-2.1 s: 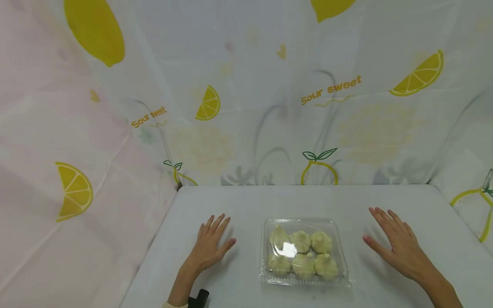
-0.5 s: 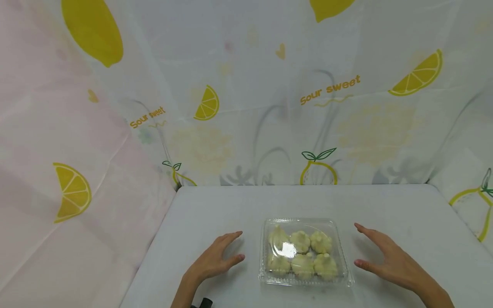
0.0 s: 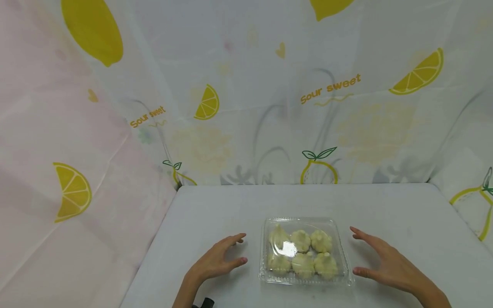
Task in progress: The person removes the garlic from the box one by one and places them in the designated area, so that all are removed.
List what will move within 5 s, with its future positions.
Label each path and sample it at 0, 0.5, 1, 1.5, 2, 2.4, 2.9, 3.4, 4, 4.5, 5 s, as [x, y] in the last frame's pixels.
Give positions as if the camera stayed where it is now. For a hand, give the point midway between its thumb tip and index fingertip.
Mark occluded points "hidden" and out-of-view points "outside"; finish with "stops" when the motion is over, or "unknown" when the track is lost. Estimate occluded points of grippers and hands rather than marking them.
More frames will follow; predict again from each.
left hand: [241, 247] [245, 254] [249, 261] [253, 264] stops
right hand: [347, 248] [343, 255] [341, 257] stops

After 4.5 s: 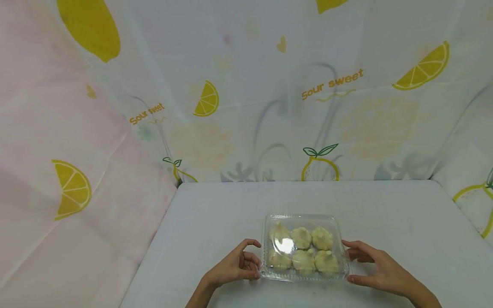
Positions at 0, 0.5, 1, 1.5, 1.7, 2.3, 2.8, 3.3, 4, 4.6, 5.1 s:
left hand: [256, 262] [256, 261] [257, 262] [257, 264] [259, 264] [259, 264] [261, 268] [258, 263] [261, 253] [260, 245] [256, 229]

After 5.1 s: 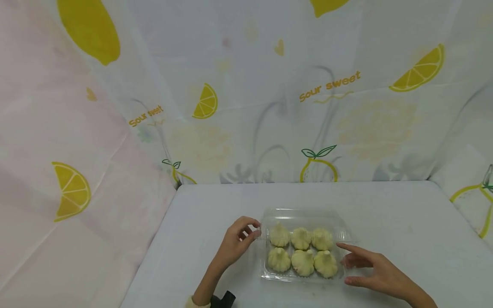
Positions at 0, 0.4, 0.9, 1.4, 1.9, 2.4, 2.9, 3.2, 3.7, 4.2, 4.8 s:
clear plastic clamshell box: [303, 244] [303, 242] [303, 237] [302, 233] [302, 230] [301, 229] [301, 230] [301, 232] stops
left hand: [255, 230] [256, 218] [256, 209] [257, 206] [258, 204] [259, 203] [259, 203] [258, 204] [258, 206] stops

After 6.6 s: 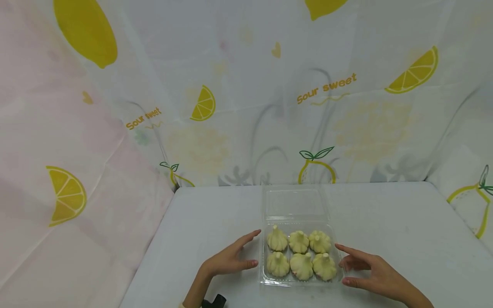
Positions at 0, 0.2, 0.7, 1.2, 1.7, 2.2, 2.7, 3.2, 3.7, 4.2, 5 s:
white garlic bulb: [324, 267] [324, 267] [324, 267] [324, 267] [324, 267] [324, 267] [324, 267] [324, 267] [326, 267] [326, 261] [344, 237]
right hand: [336, 262] [336, 262] [336, 263] [336, 260] [336, 256] [330, 256] [324, 257] [323, 263] [325, 264] [328, 258] [349, 234]

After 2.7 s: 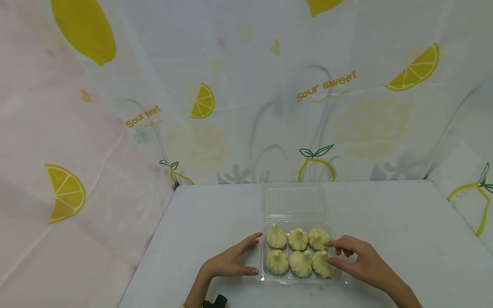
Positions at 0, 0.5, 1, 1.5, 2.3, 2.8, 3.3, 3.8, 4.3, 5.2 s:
white garlic bulb: [324, 264] [324, 264] [325, 265] [325, 258] [343, 235] [350, 230] stops
right hand: [323, 255] [322, 261] [324, 262] [327, 256] [348, 232] [356, 226] [357, 223] [354, 224] [355, 223] [340, 229]

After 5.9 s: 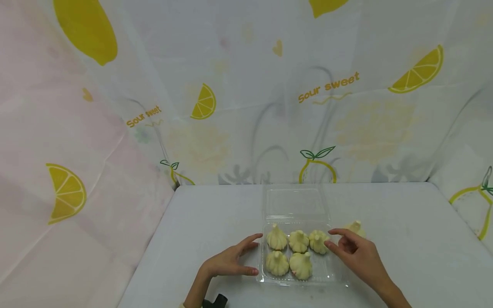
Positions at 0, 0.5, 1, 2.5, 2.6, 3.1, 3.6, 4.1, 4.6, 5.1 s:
white garlic bulb: [301, 265] [301, 265] [301, 265] [306, 262] [306, 260] [315, 255] [328, 247] [344, 239] [361, 235] [372, 232]
right hand: [323, 241] [314, 250] [306, 256] [306, 262] [307, 261] [317, 254] [332, 245] [350, 237] [368, 233] [379, 228]

